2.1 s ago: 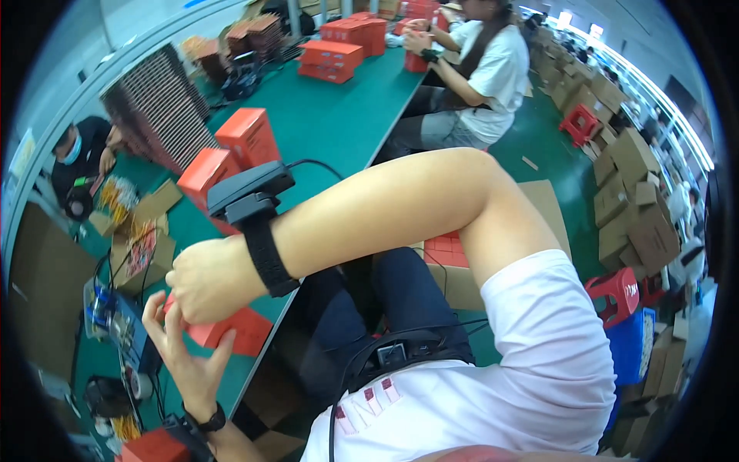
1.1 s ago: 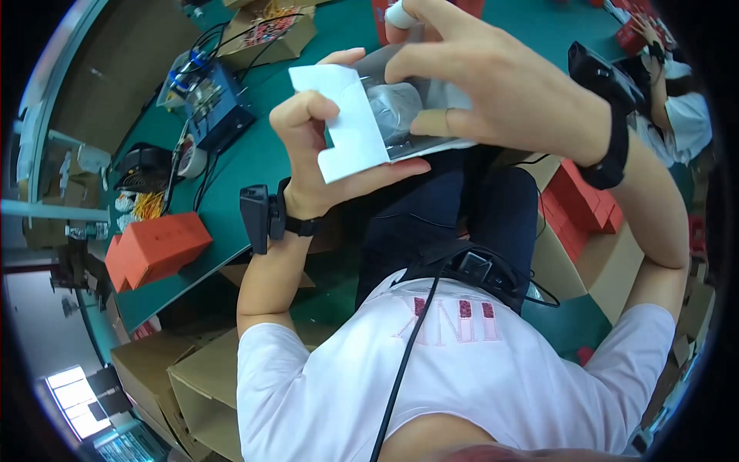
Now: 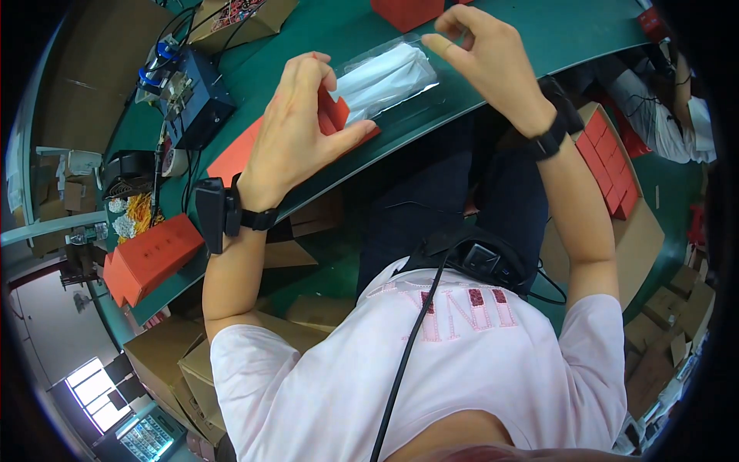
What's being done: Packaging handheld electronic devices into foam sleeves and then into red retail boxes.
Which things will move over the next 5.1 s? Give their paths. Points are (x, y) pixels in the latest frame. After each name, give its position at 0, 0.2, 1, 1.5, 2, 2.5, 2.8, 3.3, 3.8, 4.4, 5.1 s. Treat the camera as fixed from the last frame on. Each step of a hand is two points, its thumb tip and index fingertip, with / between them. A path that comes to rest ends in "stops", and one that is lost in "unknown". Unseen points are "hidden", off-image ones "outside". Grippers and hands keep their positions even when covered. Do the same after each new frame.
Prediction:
red retail box: (271, 144) (273, 144) (282, 137) (281, 114) stops
handheld fan in white foam sleeve: (379, 81) (377, 81) (371, 56) (423, 39) (386, 173) (395, 166) (433, 166) (374, 180) (444, 139) (402, 179) (344, 135)
left hand: (366, 125)/(330, 80) (367, 127)/(336, 81) (372, 127)/(332, 83) (262, 83)/(299, 18) (265, 195)/(289, 130) (239, 188)/(301, 153) (248, 164)/(292, 132) (236, 187)/(301, 106) (230, 120)/(270, 96) (261, 84)/(337, 61) (190, 99)/(214, 56)
right hand: (426, 41)/(434, 35) (419, 56)/(430, 55) (364, 33)/(367, 18) outside (536, 113)/(541, 68) (530, 118)/(544, 87) (592, 214)/(562, 194) (460, 207)/(435, 173) (533, 223)/(538, 138) (449, 231)/(457, 151) (455, 191)/(437, 133)

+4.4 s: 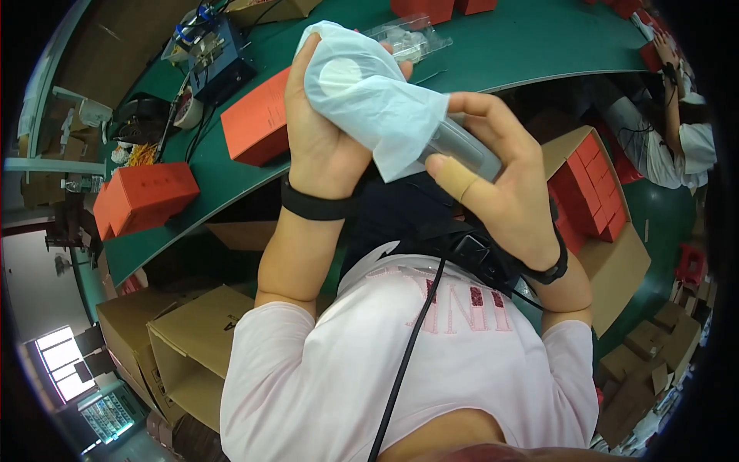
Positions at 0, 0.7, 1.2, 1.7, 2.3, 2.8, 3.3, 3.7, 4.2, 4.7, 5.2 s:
red retail box: (263, 119) (263, 119) (263, 119) (263, 119) (263, 119) (263, 119) (263, 119) (263, 119) (263, 119) (295, 86) (297, 88)
handheld fan in white foam sleeve: (393, 113) (350, 81) (355, 84) (385, 82) (394, 78) (423, 54) (438, 45) (502, 57) (547, 62) (409, 39) (368, 68)
left hand: (289, 37)/(351, 30) (221, 50)/(252, 16) (224, 46)/(260, 12) outside (280, 28)/(351, 5) (443, 36)/(475, 35) (449, 25)/(459, 17) (472, 10)/(499, 24) (519, 126)/(497, 51) (359, 80)/(312, 15) (341, 93)/(325, 18)
right hand: (432, 165)/(440, 101) (438, 130)/(426, 92) (439, 138)/(427, 98) (446, 156)/(432, 96) (488, 110)/(429, 97) (526, 69)/(476, 67) (499, 108)/(532, 33) (603, 116)/(589, 84) (489, 94)/(496, 55) (454, 45)/(414, 10) (388, 84)/(367, 32)

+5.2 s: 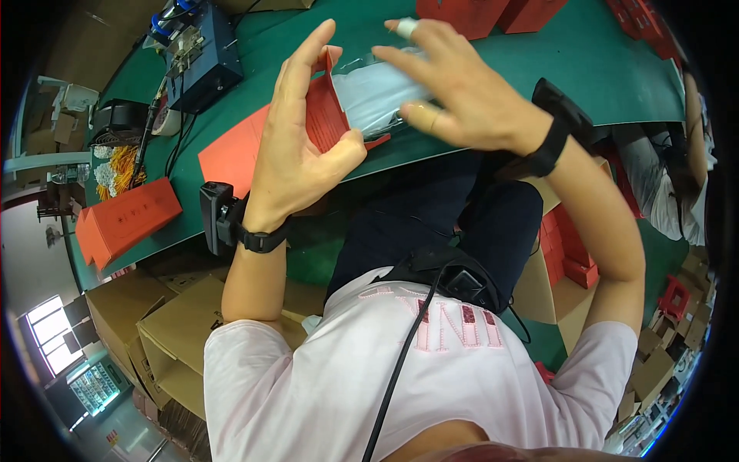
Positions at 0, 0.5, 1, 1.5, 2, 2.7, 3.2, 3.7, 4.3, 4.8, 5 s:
red retail box: (283, 136) (292, 118) (343, 122) (377, 124) (395, 146) (401, 138) (381, 116) (373, 93) (358, 111) stops
handheld fan in white foam sleeve: (379, 95) (396, 63) (370, 50) (437, 282) hidden hidden hidden hidden hidden hidden hidden
clear plastic tray: (381, 98) (408, 82) (367, 303) (425, 351) (400, 357) (427, 260) (399, 310) (352, 17) hidden hidden hidden
left hand: (341, 132)/(328, 27) (328, 152)/(292, 64) (393, 162)/(282, 41) (421, 168)/(344, 145) (409, 214)/(342, 162) (388, 183)/(397, 157) outside/(361, 26) outside (150, 1)/outside (169, 91)/(179, 84) (150, 119)/(178, 97)
right hand: (401, 119)/(383, 45) (418, 47)/(422, 61) outside (443, 358)/(553, 284) (417, 347)/(446, 380) (431, 282)/(405, 295) (473, 183)/(407, 104) (438, 27)/outside (369, 322)/(325, 321) (291, 258)/(293, 228) (295, 253)/(310, 237)

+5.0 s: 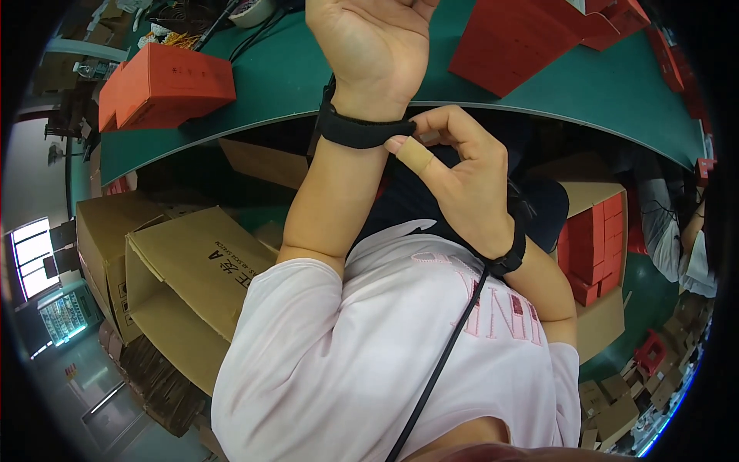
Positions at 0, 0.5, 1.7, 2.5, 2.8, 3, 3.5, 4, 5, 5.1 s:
red retail box: (510, 44) (510, 44) (510, 44) (510, 44) (510, 44) (510, 44) (513, 20) (522, 23) (508, 32) (505, 30)
left hand: outside outside outside outside (471, 31)/outside (501, 21)/outside (506, 24)/outside outside (513, 44)/outside (509, 46)/outside
right hand: (392, 144)/(410, 133) (398, 172)/(416, 173) (380, 149)/(394, 140) (374, 153)/(414, 91) unknown

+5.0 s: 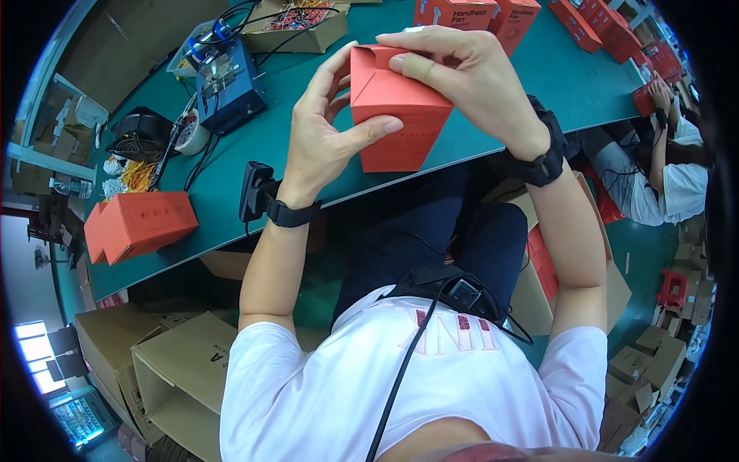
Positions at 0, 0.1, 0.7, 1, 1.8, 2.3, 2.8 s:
red retail box: (396, 113) (393, 114) (343, 179) (371, 36) (385, 29) stops
red retail box: (148, 223) (148, 223) (148, 223) (148, 223) (142, 219) (187, 206) (360, 103)
left hand: (402, 126)/(354, 46) (399, 128)/(353, 48) (282, 120)/(327, 110) (239, 216)/(195, 179) (170, 210)/(117, 254) (159, 233)/(157, 212) (361, 244)/(342, 188)
right hand: (403, 65)/(387, 42) (396, 78)/(378, 46) (376, 205)/(309, 205) (351, 22)/outside (358, 27)/outside (328, 238)/(287, 113) (383, 124)/(371, 51)

